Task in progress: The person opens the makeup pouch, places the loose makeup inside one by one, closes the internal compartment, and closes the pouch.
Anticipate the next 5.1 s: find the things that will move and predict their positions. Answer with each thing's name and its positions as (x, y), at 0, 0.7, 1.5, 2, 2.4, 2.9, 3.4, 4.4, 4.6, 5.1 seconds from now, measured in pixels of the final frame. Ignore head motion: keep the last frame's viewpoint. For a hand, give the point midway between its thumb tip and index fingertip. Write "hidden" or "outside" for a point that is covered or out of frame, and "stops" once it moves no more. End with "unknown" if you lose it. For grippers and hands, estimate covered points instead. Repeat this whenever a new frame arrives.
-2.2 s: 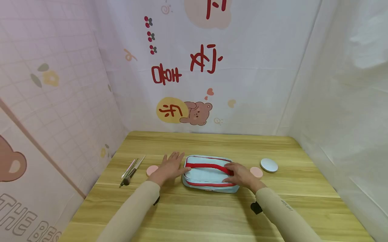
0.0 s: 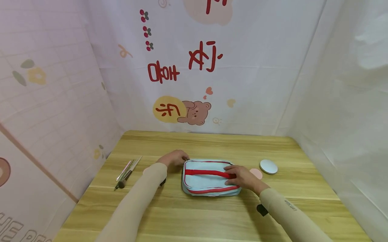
left hand: (188, 164) (184, 165) (184, 164) (181, 166) (179, 168) (178, 171) (178, 177) (188, 197) (192, 197) (192, 180)

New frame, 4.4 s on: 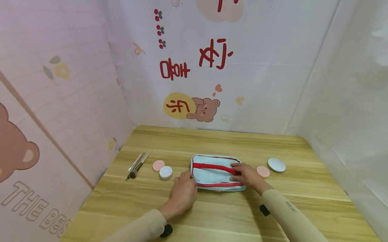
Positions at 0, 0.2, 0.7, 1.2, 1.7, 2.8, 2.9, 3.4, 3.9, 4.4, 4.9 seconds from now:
left hand: (196, 189) (200, 189) (201, 173) (203, 166) (203, 168) (202, 169) (203, 169) (201, 171) stops
right hand: (231, 175) (231, 175) (231, 174) (231, 169) (211, 181) (207, 186) (208, 186) (207, 185) (207, 186) (214, 188) (224, 189)

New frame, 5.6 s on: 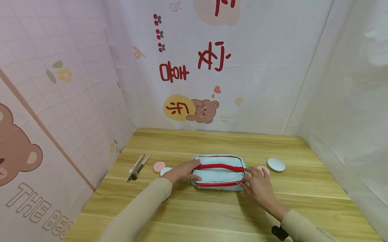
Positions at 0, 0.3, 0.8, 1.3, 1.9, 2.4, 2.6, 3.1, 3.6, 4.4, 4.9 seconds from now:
left hand: (202, 173) (202, 173) (201, 173) (201, 173) (201, 173) (201, 172) (201, 172) (200, 170) (199, 171) (197, 174) (196, 167)
right hand: (243, 186) (251, 184) (255, 180) (255, 171) (249, 161) (240, 155) (237, 153) (241, 155) (242, 166) (241, 172) (240, 169)

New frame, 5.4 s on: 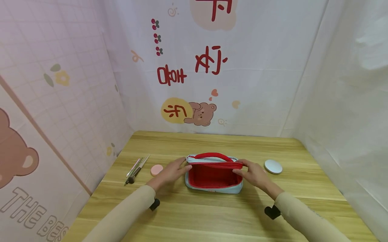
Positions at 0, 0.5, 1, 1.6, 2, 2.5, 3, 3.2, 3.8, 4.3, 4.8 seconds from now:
left hand: (189, 163) (191, 153) (190, 148) (191, 146) (190, 147) (195, 156) (192, 163) (191, 167) (190, 171) (185, 170) (168, 164)
right hand: (235, 169) (236, 156) (236, 153) (234, 147) (233, 151) (232, 161) (231, 165) (231, 165) (228, 176) stops

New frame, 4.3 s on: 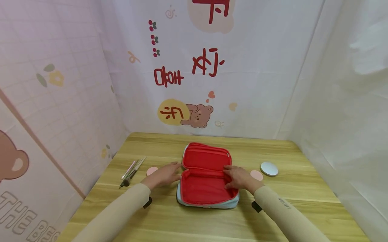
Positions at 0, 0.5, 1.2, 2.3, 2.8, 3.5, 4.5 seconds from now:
thin makeup brush with pale pink handle: (129, 169) (129, 169) hidden (128, 169) (127, 168) (127, 169) (129, 161)
left hand: (182, 172) (164, 166) (135, 159) (125, 171) (124, 173) (120, 174) (126, 165)

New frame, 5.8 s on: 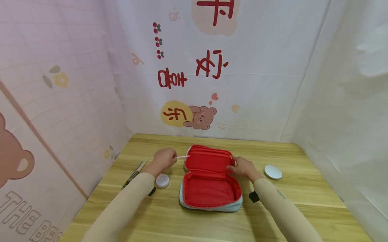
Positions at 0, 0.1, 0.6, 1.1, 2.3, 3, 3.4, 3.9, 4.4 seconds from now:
thin makeup brush with pale pink handle: (179, 157) (182, 158) (186, 160) (186, 159) (201, 155) (205, 152) (207, 155) (213, 159) (214, 160)
left hand: (174, 161) (177, 161) (180, 163) (181, 162) (197, 156) (201, 153) (203, 154) (208, 158) (209, 160)
right hand: (230, 164) (230, 163) (232, 158) (230, 149) (230, 152) stops

